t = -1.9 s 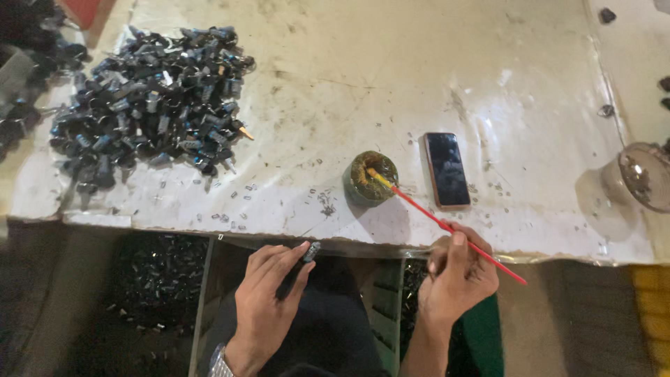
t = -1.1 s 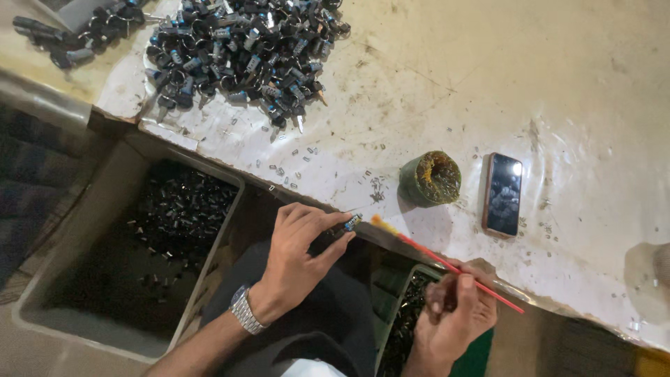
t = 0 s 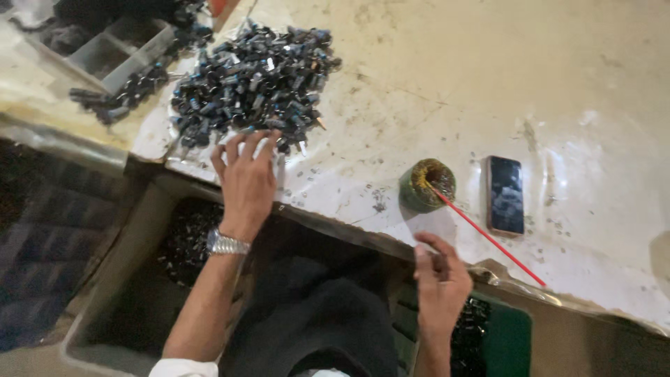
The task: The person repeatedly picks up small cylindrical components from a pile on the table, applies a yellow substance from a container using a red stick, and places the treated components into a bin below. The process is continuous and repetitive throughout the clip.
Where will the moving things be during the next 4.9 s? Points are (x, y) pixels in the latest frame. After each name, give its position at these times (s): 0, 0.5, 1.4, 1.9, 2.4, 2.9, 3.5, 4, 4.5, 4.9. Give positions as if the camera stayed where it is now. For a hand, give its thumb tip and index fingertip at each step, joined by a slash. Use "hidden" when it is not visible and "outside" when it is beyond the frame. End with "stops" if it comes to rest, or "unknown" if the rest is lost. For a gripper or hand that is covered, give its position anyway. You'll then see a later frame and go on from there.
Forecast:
red brush with yellow tip: (485, 234) (485, 234) (485, 234) (485, 234) (485, 234) (485, 234) (475, 243) (464, 261) (410, 260) (416, 268)
lock cylinder with black key: hidden (254, 171) (362, 258) (364, 261) (367, 263) (367, 258) (365, 255) (367, 251) stops
left hand: (275, 164)/(278, 137) (252, 181)/(245, 168) (352, 251)/(365, 270) (354, 255)/(370, 270) (358, 261)/(371, 266) (365, 270)/(371, 250) (365, 269)/(365, 246) (368, 264)/(365, 242) (375, 263)/(366, 242) (370, 258)/(361, 239)
right hand: (418, 248)/(424, 233) (329, 216)/(338, 192) (376, 259)/(381, 253) (378, 263)/(386, 258) (377, 265)/(387, 256) (456, 240)/(459, 231) (466, 232)/(471, 224) (508, 285)/(494, 268) (450, 276)/(440, 260) (458, 284)/(449, 269)

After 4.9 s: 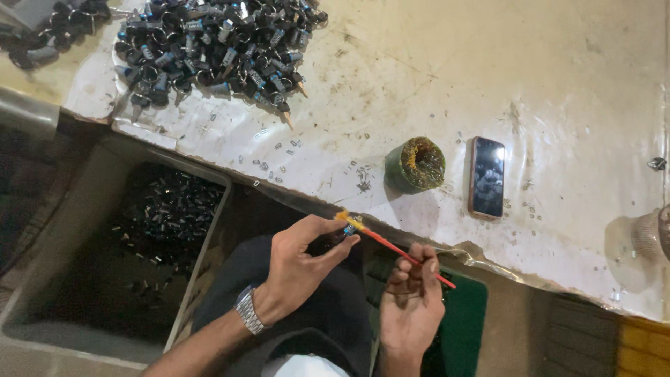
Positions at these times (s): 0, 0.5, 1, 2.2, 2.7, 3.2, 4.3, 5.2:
red brush with yellow tip: (397, 249) (410, 240) (451, 215) (448, 216) (448, 216) (448, 216) (415, 253) (462, 221)
lock cylinder with black key: hidden hidden hidden (317, 221) (339, 239) (332, 234) (330, 214) hidden
left hand: (353, 240)/(343, 220) (354, 244)/(348, 223) (235, 205)/(235, 188) (313, 232)/(314, 209) (336, 254)/(334, 232) (329, 247)/(328, 225) (330, 229)/(327, 206) (283, 114)/(269, 106)
right hand: (436, 265)/(428, 250) (445, 260)/(440, 246) (470, 225)/(470, 213) (350, 220)/(353, 209) (351, 243)/(356, 234) (433, 235)/(441, 226) (448, 272)/(441, 263) (354, 240)/(360, 223)

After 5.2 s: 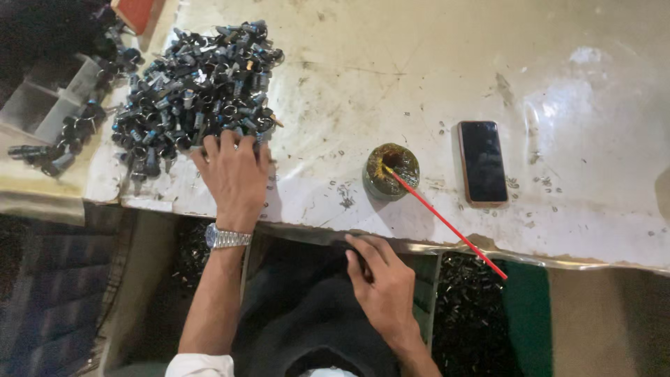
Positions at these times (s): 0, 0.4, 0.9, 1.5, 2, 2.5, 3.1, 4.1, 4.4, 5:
red brush with yellow tip: (445, 222) (445, 222) (445, 222) (445, 222) (445, 222) (445, 222) (445, 222) (435, 219) (451, 213) (421, 213)
lock cylinder with black key: hidden (222, 172) (287, 179) (324, 228) (343, 241) (348, 247) (361, 243) (338, 209) (335, 216) hidden
lock cylinder with black key: hidden (245, 149) (245, 149) (245, 149) (245, 149) (245, 149) (245, 149) (245, 149) (245, 149) (249, 173)
left hand: (267, 150)/(253, 147) (220, 176)/(215, 163) (285, 180)/(292, 158) (326, 241)/(321, 218) (342, 259)/(335, 235) (344, 261)/(340, 240) (353, 256)/(352, 233) (340, 223)/(337, 198) (333, 231)/(327, 208) (253, 169)/(238, 157)
right hand: (352, 256)/(354, 238) (323, 242)/(333, 210) (343, 229)/(342, 217) (365, 228)/(366, 219) (358, 245)/(362, 236) (361, 253)/(365, 246) (383, 244)/(391, 235) (475, 245)/(472, 237) (497, 237)/(495, 234) (369, 243)/(374, 229)

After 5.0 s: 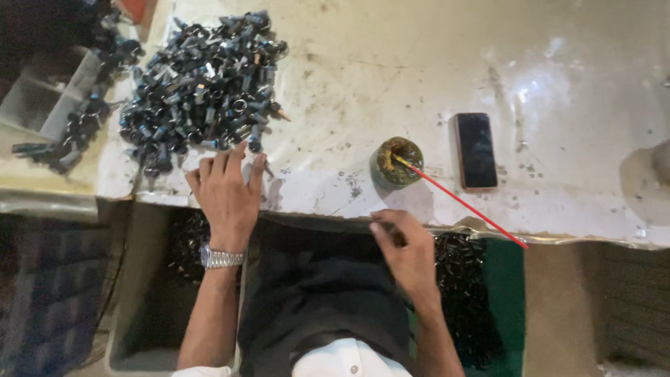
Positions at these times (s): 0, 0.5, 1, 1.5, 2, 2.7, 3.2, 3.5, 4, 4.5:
red brush with yellow tip: (461, 201) (461, 201) (461, 201) (461, 201) (461, 201) (411, 207) (378, 228) (356, 230) (360, 236) (438, 190)
lock cylinder with black key: (261, 166) (266, 185) (346, 221) (342, 230) (339, 247) (324, 235) (350, 235) (347, 233) (341, 230) (218, 240)
left hand: (262, 161)/(246, 150) (272, 202)/(255, 181) (342, 224)/(343, 212) (336, 236)/(335, 221) (339, 254)/(335, 235) (324, 240)/(320, 223) (354, 246)/(352, 223) (352, 244)/(348, 220) (345, 241)/(342, 218) (225, 242)/(210, 223)
right hand: (376, 228)/(380, 216) (348, 221)/(352, 212) (352, 227)/(358, 221) (343, 237)/(352, 234) (387, 233)/(385, 231) (364, 227)/(365, 235) (370, 268)/(366, 263) (369, 270)/(365, 259) (375, 275)/(373, 267) (445, 247)/(454, 222)

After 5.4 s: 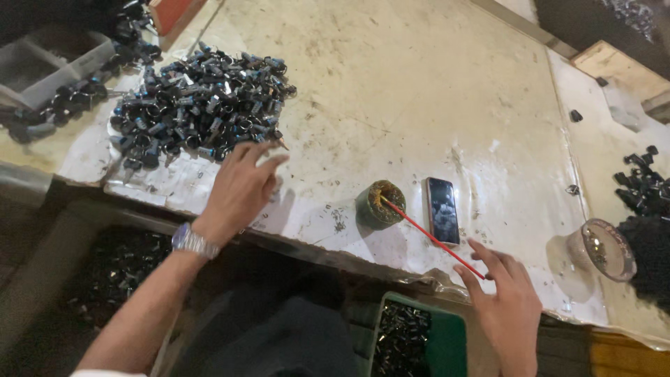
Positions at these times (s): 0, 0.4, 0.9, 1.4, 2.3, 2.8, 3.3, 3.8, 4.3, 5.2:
red brush with yellow tip: (433, 238) (417, 260) (414, 255) (414, 255) (414, 255) (414, 255) (414, 255) (410, 244) (407, 249) (443, 247)
lock cylinder with black key: hidden hidden (288, 208) (292, 206) (267, 183) (324, 264) (327, 275) (334, 274) (309, 254) (245, 243)
left hand: (278, 176)/(286, 157) (271, 188)/(283, 172) (273, 226)/(291, 209) (302, 211)/(290, 196) (257, 199)/(275, 181) (319, 277)/(316, 258) (324, 288)/(320, 270) (329, 283)/(328, 262) (311, 263)/(305, 242) (246, 257)/(239, 239)
right hand: (459, 269)/(472, 244) (442, 304)/(467, 295) (339, 251)/(348, 228) (337, 242)/(342, 227) (343, 290)/(344, 279) (335, 276)/(337, 268) (334, 280)/(341, 273) (367, 279)/(371, 273) (428, 271)/(425, 267) (457, 267)/(452, 264)

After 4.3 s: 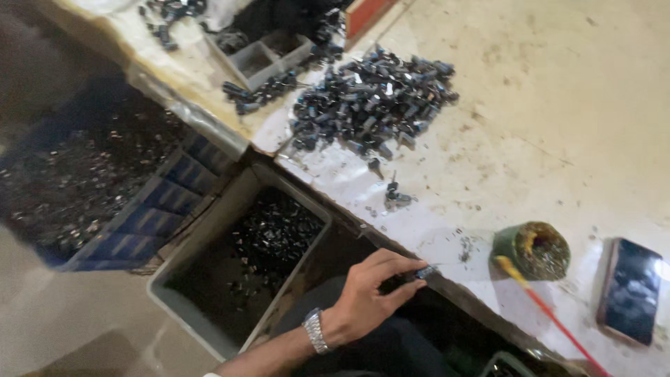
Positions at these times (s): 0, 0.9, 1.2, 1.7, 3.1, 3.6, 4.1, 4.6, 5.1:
red brush with yellow tip: (552, 317) (615, 340) (601, 329) (601, 329) (601, 329) (627, 365) (531, 345) (623, 368) (601, 334)
lock cylinder with black key: (422, 273) (362, 238) hidden hidden hidden hidden hidden hidden hidden
lock cylinder with black key: (398, 196) (398, 196) (398, 196) (383, 236) (440, 311) (433, 284) (434, 276) (406, 263) hidden
left hand: (420, 283)/(421, 260) (359, 252)/(358, 233) (366, 230)/(376, 212) (388, 242)/(389, 226) (429, 324)/(432, 303) (420, 297)/(423, 274) (427, 293)/(431, 266) (392, 273)/(393, 251) (352, 168)/(358, 151)
right hand: (577, 359)/(574, 351) outside/(625, 369) (490, 314)/(500, 303) (457, 295)/(467, 291) (450, 321)/(462, 318) outside/(634, 369) (563, 370)/(559, 357) outside/(612, 367) (480, 319)/(489, 306)

